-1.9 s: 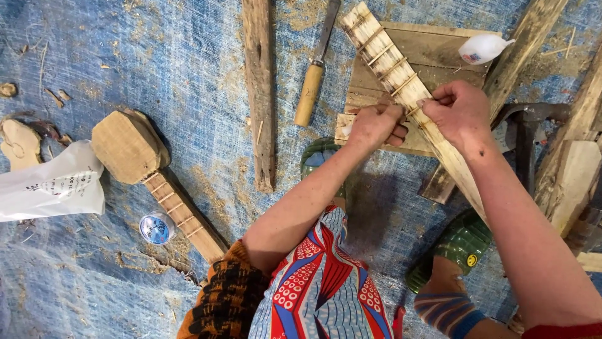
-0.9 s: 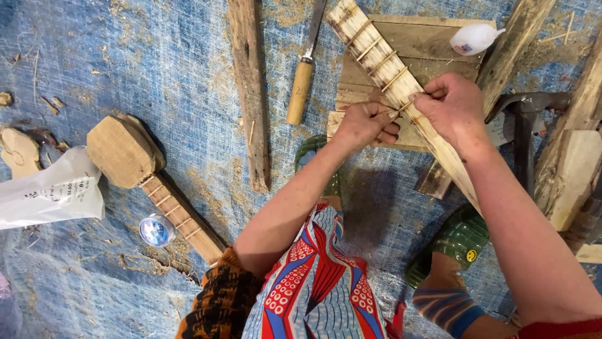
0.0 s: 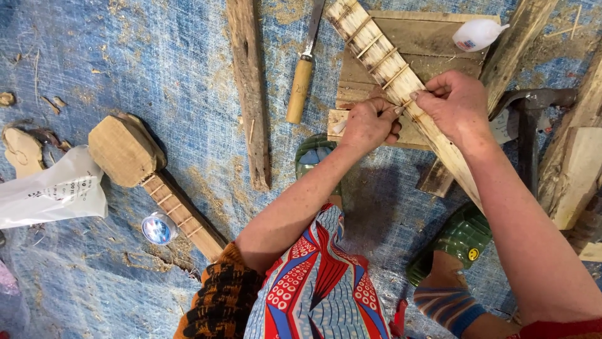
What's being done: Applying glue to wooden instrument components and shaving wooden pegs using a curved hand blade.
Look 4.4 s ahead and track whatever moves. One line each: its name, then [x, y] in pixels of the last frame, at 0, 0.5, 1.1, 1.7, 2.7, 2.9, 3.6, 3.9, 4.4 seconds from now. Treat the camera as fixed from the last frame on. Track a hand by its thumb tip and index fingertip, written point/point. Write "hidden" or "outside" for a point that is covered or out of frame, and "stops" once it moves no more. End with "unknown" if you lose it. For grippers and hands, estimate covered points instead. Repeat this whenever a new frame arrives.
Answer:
thin wooden fret peg: [405, 105] [403, 104] [406, 103] [417, 98] stops
left hand: [395, 113]/[400, 121] [392, 111]/[398, 121] [403, 109]/[396, 128] [407, 109]/[399, 130] [406, 105]/[398, 124] [406, 107]/[397, 126] [405, 108]/[391, 122] [404, 105]/[391, 126] [399, 109]/[394, 128]
right hand: [417, 99]/[428, 91] [416, 100]/[426, 92] [416, 101]/[424, 93] [431, 98]/[430, 86] [424, 99]/[429, 88] [418, 99]/[429, 90] [416, 100]/[427, 90] [424, 99]/[428, 92] [429, 97]/[434, 89]

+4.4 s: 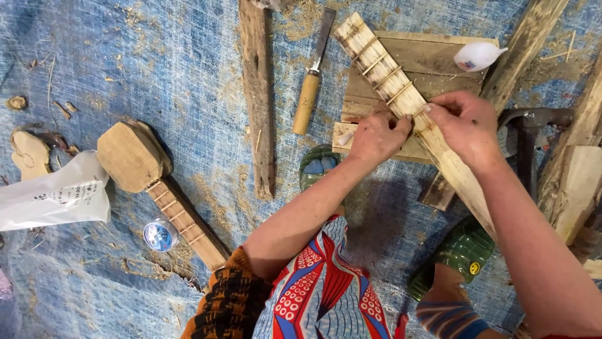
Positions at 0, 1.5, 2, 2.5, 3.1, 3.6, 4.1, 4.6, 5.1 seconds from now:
fretted wooden instrument neck: [419, 117] [406, 106] [409, 108] [419, 116] stops
thin wooden fret peg: [418, 112] [394, 82] [394, 82] [394, 82] [394, 82] [394, 82] hidden hidden hidden
small wooden peg stick: [258, 139] [258, 139] [258, 139] [258, 139] [258, 139] [251, 122] [451, 110] [582, 159] outside
curved hand blade: hidden hidden hidden [510, 184] [510, 184] [510, 184] [601, 146] outside [578, 132]
left hand: [403, 123]/[397, 141] [361, 185]/[358, 183] [359, 185]/[356, 182] [322, 171]/[319, 165] [256, 149]/[249, 144] [247, 129]/[241, 119] [439, 120]/[445, 69] [552, 173]/outside outside
right hand: [432, 112]/[437, 104] [420, 157]/[445, 126] [419, 157]/[445, 126] [367, 179]/[364, 176] [326, 208]/[320, 202] outside [586, 116]/outside [580, 124]/[594, 120] [581, 121]/[589, 118]

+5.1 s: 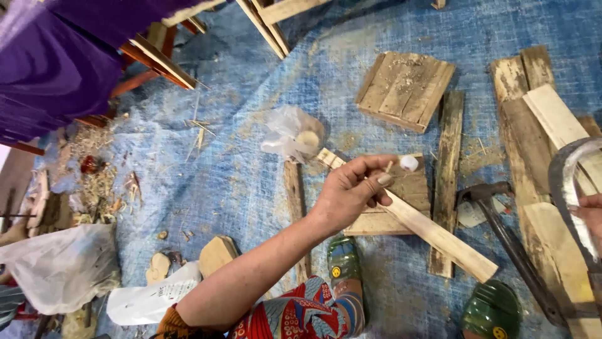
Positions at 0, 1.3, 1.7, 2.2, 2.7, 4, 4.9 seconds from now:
small wooden peg stick: [388, 169] [408, 157] [429, 182] [424, 181] [423, 182] [420, 194] [430, 224]
curved hand blade: [566, 212] [452, 212] [453, 213] [444, 216] [443, 216] [436, 218] [441, 227]
left hand: [386, 180]/[392, 158] [403, 164]/[394, 149] [426, 188]/[432, 178] [426, 186]/[425, 182] [424, 188]/[426, 184] [420, 202]/[412, 204] [430, 222]/[420, 221]
right hand: [571, 205]/[580, 202] [459, 237]/[444, 169] [452, 247]/[452, 172] [444, 252]/[444, 179] [446, 251]/[442, 183] [441, 256]/[441, 197] [449, 265]/[451, 226]

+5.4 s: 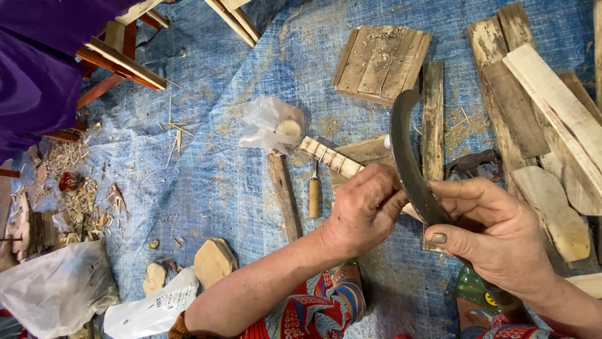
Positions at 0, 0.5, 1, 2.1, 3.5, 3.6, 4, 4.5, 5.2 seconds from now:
small wooden peg stick: [408, 190] [406, 194] [411, 210] [407, 196] [406, 201] [405, 202] [413, 219] [408, 208] [407, 211]
curved hand blade: [424, 203] [423, 207] [425, 214] [423, 209] [426, 216] [425, 216] [429, 225] [427, 218] [423, 222]
left hand: [407, 193]/[396, 201] [408, 199]/[393, 206] [415, 213]/[409, 217] [412, 202]/[418, 198] [409, 205]/[408, 206] [410, 208]/[413, 204] [415, 224]/[422, 214] [413, 220]/[405, 221] [411, 219]/[413, 217]
right hand: [432, 244]/[431, 190] [435, 248]/[430, 201] [439, 254]/[438, 216] [435, 250]/[431, 202] [437, 258]/[433, 204] [437, 259]/[432, 207] [443, 267]/[441, 227] [438, 258]/[436, 217] [438, 262]/[437, 223]

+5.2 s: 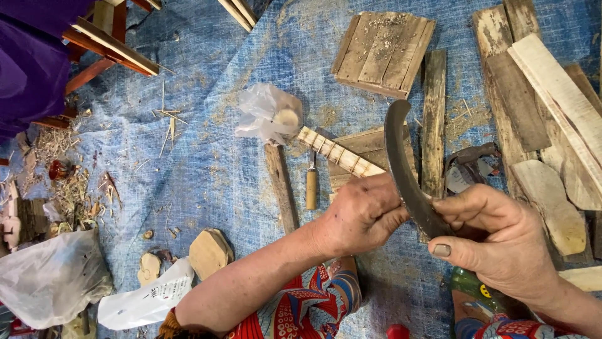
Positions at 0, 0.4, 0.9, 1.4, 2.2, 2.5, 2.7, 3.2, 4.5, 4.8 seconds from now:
left hand: [412, 213]/[414, 211] [413, 215]/[406, 215] [417, 211]/[422, 203] [416, 218]/[421, 214] [414, 208]/[423, 201] [413, 206]/[423, 201] [413, 205]/[419, 202] [416, 216]/[427, 209] [410, 204]/[415, 200] [411, 209]/[417, 204]
right hand: [438, 255]/[438, 216] [440, 252]/[441, 215] [438, 254]/[438, 205] [441, 257]/[442, 219] [437, 256]/[436, 206] [437, 253]/[435, 205] [437, 252]/[434, 206] [440, 259]/[441, 218] [435, 252]/[431, 199] [438, 255]/[430, 207]

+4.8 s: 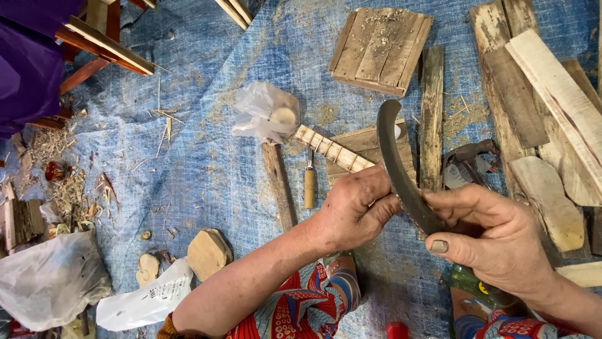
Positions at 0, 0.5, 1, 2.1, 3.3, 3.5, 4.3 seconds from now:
small wooden peg stick: [399, 193] [412, 193] [379, 155] [403, 153] [395, 161] [395, 158] [392, 157]
curved hand blade: [420, 211] [451, 202] [453, 176] [428, 188] [419, 182] stops
left hand: [408, 205]/[414, 200] [406, 195]/[409, 196] [370, 151]/[377, 126] [390, 161]/[392, 140] [394, 166]/[396, 158] stops
right hand: [435, 252]/[427, 203] [464, 233]/[458, 178] [467, 191]/[444, 140] [430, 214]/[417, 142] [424, 216]/[416, 151] stops

